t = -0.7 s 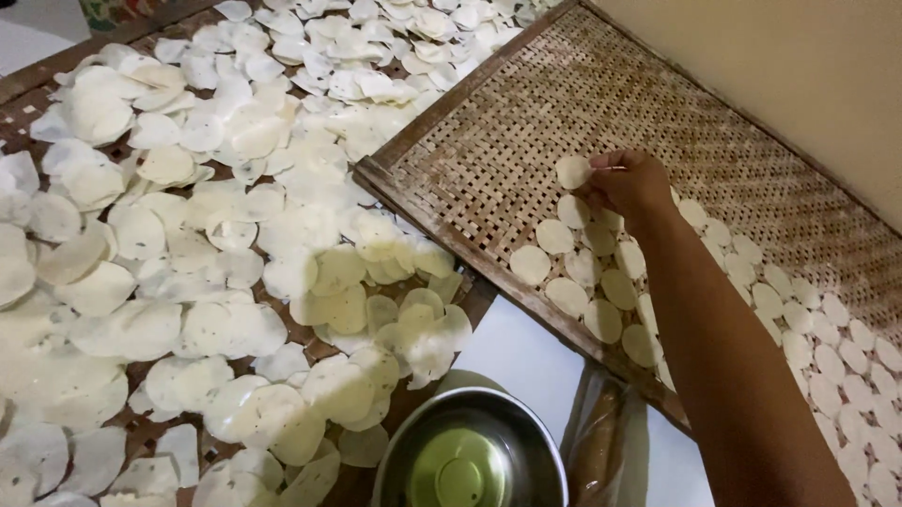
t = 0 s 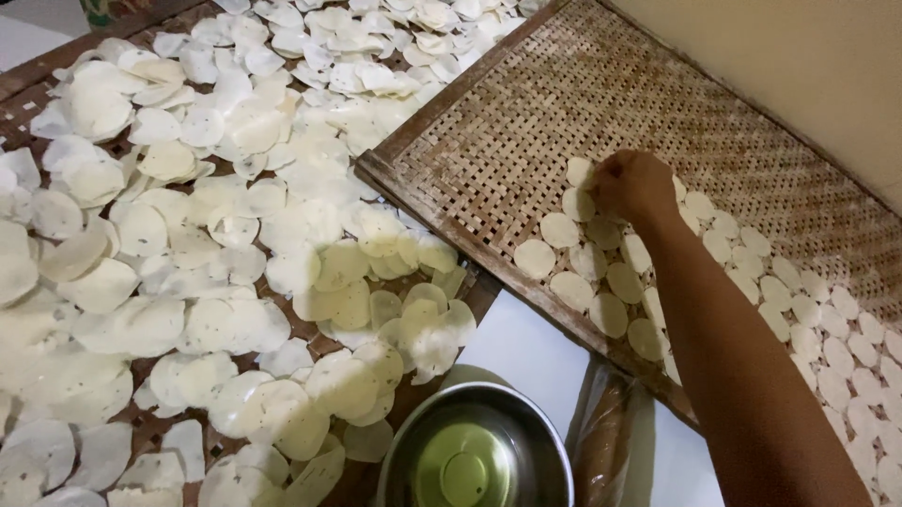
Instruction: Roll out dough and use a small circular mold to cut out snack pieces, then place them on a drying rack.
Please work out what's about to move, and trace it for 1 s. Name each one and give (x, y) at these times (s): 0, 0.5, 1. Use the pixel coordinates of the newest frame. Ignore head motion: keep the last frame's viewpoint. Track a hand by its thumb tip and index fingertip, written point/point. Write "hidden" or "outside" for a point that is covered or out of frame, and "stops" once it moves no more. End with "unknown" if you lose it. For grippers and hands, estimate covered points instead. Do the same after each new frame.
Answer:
thin round dough disc: (581, 172) (679, 192) (883, 233)
right hand: (599, 179)/(606, 175) (861, 467)/(838, 482) outside

